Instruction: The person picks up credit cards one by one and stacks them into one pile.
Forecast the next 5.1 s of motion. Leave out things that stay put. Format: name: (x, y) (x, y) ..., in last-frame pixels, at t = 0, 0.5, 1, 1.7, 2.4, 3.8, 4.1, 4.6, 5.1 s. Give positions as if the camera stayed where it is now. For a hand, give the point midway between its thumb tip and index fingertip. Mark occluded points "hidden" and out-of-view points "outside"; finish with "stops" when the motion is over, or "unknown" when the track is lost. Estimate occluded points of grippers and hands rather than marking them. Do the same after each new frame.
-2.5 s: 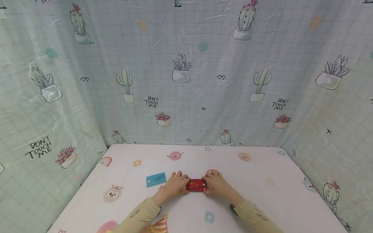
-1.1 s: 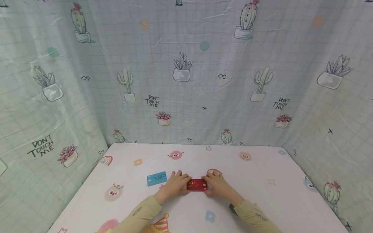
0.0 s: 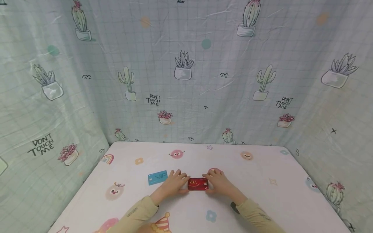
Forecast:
left hand: (188, 185) (186, 188) (178, 190) (167, 186) (159, 182) (152, 179) stops
right hand: (203, 185) (199, 186) (193, 187) (184, 188) (178, 183) (165, 176) (163, 178) stops

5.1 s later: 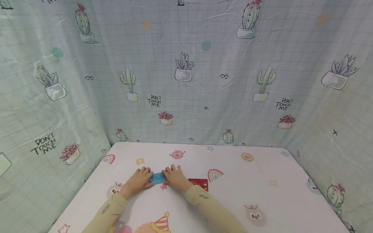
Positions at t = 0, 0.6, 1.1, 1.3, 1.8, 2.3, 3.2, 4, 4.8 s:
blue credit card: (157, 178) (158, 178) (158, 178) (158, 178) (158, 178) (159, 180) (168, 180) (179, 184) (189, 188)
left hand: (151, 180) (152, 180) (152, 180) (152, 180) (152, 180) (155, 181) (163, 182) (174, 185) (182, 190)
right hand: (162, 178) (161, 178) (160, 179) (160, 179) (161, 179) (162, 180) (171, 181) (181, 184) (191, 188)

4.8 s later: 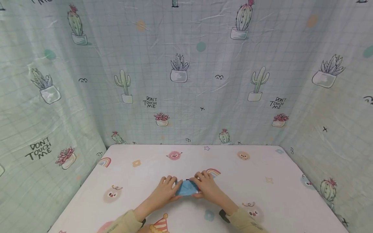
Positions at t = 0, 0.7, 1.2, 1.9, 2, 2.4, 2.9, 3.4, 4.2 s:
blue credit card: (187, 188) (191, 188) (194, 187) stops
left hand: (180, 190) (183, 191) (186, 189) (188, 187) stops
right hand: (189, 188) (195, 190) (201, 189) stops

